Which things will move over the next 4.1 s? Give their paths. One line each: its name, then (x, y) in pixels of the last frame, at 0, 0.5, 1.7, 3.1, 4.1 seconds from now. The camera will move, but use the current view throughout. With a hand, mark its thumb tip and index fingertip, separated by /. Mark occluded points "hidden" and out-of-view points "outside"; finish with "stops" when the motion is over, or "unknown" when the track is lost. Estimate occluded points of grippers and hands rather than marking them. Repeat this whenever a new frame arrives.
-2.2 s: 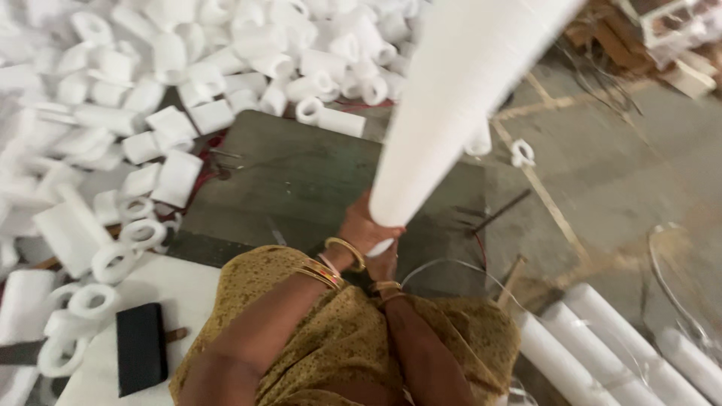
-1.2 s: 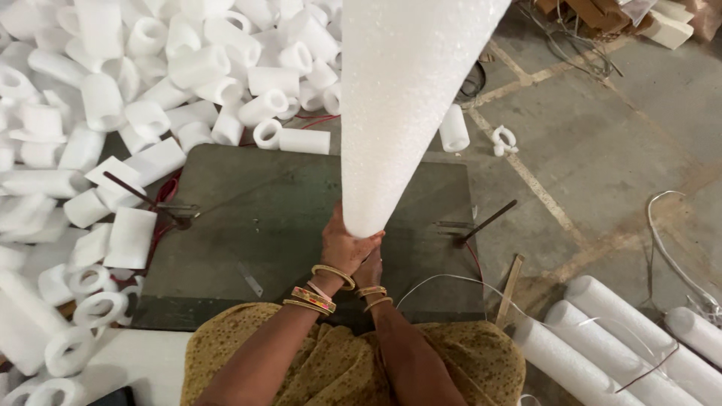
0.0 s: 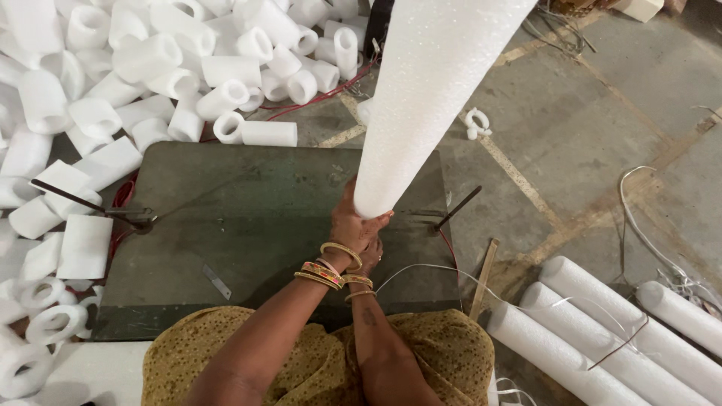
long white foam tube: (423, 96) (412, 100) (340, 98) (282, 103) (276, 103)
left hand: (389, 212)/(363, 172) (390, 208)/(362, 172) (352, 194)/(322, 161) (316, 191)/(287, 166) (310, 189)/(281, 164)
right hand: (347, 234)/(367, 224) (350, 234)/(370, 227) (324, 242)/(343, 219) (302, 255)/(315, 223) (301, 257)/(311, 226)

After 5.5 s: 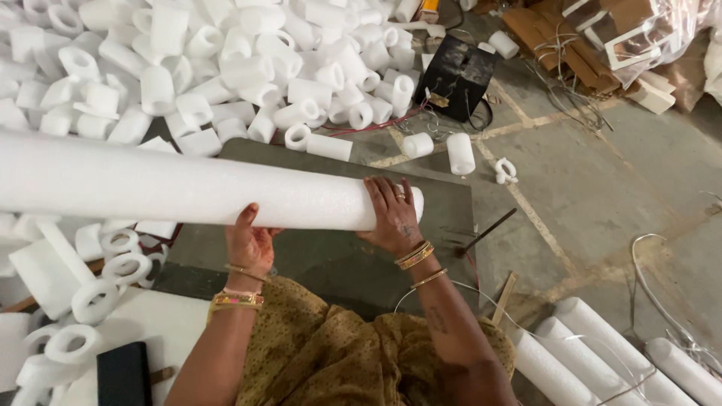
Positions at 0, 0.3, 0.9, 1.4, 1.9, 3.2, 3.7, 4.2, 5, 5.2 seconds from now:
long white foam tube: (186, 189) (121, 214) (92, 241) (123, 188) (269, 196) (486, 195) (455, 191) (448, 141) stops
short white foam tube piece: (397, 205) (361, 222) (339, 96) hidden hidden hidden hidden hidden hidden hidden
left hand: (256, 204)/(256, 198) (218, 224)/(230, 218) (202, 240)/(214, 234) (271, 240)/(262, 228) (271, 219)/(258, 196) (423, 225)/(400, 161) (567, 216)/(561, 77) (499, 187)/(463, 78) (435, 220)/(416, 155) (426, 221)/(412, 159)
right hand: (359, 233)/(370, 178) (347, 247)/(361, 195) (372, 161)/(389, 119) (322, 262)/(320, 212) (413, 267)/(424, 228) (397, 256)/(436, 242) (381, 261)/(418, 245) (365, 269)/(391, 256) (366, 262)/(389, 252) (365, 257)/(387, 247)

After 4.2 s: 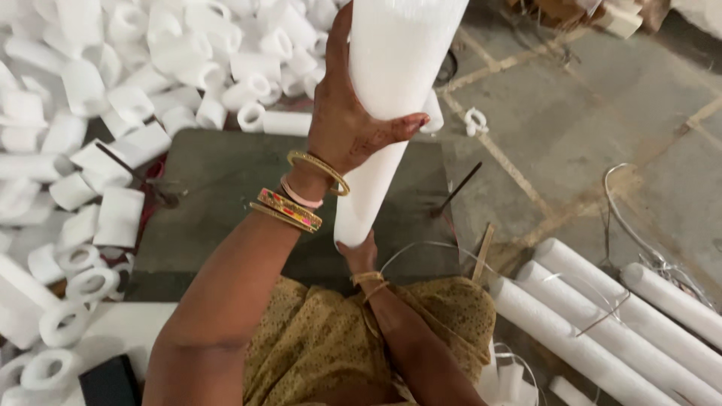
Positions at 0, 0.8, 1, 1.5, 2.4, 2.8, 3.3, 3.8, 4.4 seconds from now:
long white foam tube: (389, 96) (394, 95) (395, 95) (381, 95) (347, 100) (366, 96) (393, 103) (411, 104) (385, 102)
left hand: (428, 138)/(360, 17) (387, 183)/(359, 117) (380, 186)/(357, 122) (366, 180)/(348, 124) (348, 173)/(320, 117) (364, 169)/(339, 111) (388, 168)/(363, 110) (400, 167)/(377, 107) (385, 163)/(360, 106)
right hand: (338, 243)/(363, 226) (339, 236)/(362, 222) (337, 231)/(358, 217) (329, 227)/(352, 214) (314, 225)/(338, 212) (328, 220)/(352, 208) (346, 220)/(372, 209) (359, 221)/(384, 213) (347, 227)/(372, 213)

